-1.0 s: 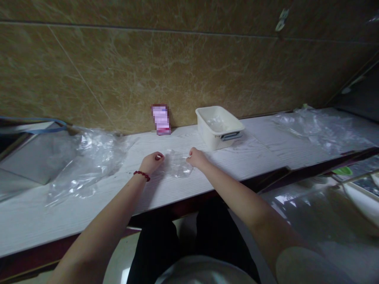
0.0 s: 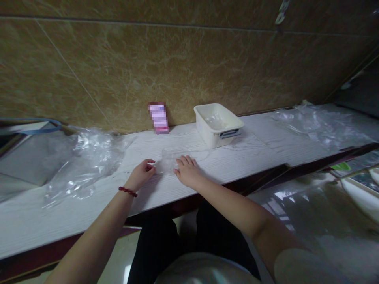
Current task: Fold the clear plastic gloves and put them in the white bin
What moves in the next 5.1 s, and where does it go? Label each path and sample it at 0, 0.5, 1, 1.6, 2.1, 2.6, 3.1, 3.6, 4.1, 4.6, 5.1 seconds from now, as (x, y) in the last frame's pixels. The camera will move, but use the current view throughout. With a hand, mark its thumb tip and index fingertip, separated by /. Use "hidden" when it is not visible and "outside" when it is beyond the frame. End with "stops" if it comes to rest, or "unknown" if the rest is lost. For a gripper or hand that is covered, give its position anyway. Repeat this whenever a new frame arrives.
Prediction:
clear plastic glove: (171, 163) (170, 164) (169, 165) (171, 163) (171, 163) (173, 165) (167, 174) (162, 185) (164, 190) (171, 189) (175, 187)
left hand: (156, 168)/(155, 163) (141, 169)/(143, 165) (155, 173)/(153, 169) (170, 169)/(172, 160) (144, 168)/(142, 162) (155, 174)/(153, 176) (158, 182)/(151, 170) (151, 196)/(144, 182) (151, 197)/(148, 187) (159, 211)/(161, 195) (167, 205)/(174, 196)
right hand: (175, 170)/(177, 160) (174, 172)/(177, 160) (173, 173)/(175, 160) (172, 169)/(173, 158) (187, 159)/(190, 150) (187, 175)/(187, 165) (173, 186)/(175, 170) (175, 189)/(169, 186) (176, 187)/(165, 180) (182, 188)/(168, 189) (183, 197)/(174, 187)

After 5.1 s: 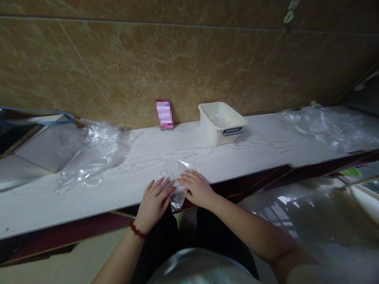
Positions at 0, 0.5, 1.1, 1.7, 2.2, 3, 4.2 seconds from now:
clear plastic glove: (178, 180) (179, 180) (173, 180) (167, 154) (168, 150) (168, 149) (170, 140)
left hand: (169, 196)/(176, 189) (165, 192)/(169, 187) (163, 180)/(164, 180) (158, 143)/(164, 144) (161, 152)/(164, 144) (161, 145)/(163, 142) (163, 145)/(160, 138)
right hand: (184, 190)/(176, 180) (186, 188)/(179, 184) (182, 178)/(178, 179) (174, 145)/(167, 148) (176, 147)/(170, 142) (178, 147)/(181, 144) (178, 141)/(181, 133)

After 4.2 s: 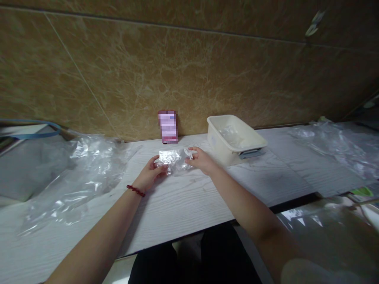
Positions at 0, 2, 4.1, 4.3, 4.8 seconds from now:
clear plastic glove: (175, 160) (227, 130) stops
clear plastic glove: hidden hidden (102, 152) (110, 156) (148, 169)
left hand: (166, 166)/(163, 156) (165, 164)/(166, 161) (103, 150)/(99, 148) (115, 150)/(112, 150) (145, 157)/(143, 155)
right hand: (185, 162)/(188, 150) (196, 122)/(194, 122) (180, 158)/(177, 157) (172, 163)/(169, 160) (171, 161)/(172, 158)

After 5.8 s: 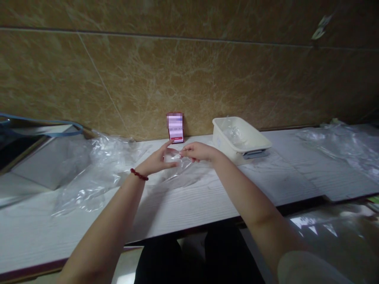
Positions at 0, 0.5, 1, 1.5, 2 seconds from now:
clear plastic glove: (176, 167) (174, 143) (171, 160) (169, 169) (164, 170)
left hand: (177, 163)/(175, 142) (165, 130)/(164, 128) (163, 172)/(164, 172) (160, 170)/(155, 177) (148, 171)/(141, 176)
right hand: (180, 154)/(181, 158) (190, 127)/(186, 125) (187, 174)/(183, 175) (186, 169)/(184, 169) (182, 174)/(178, 161)

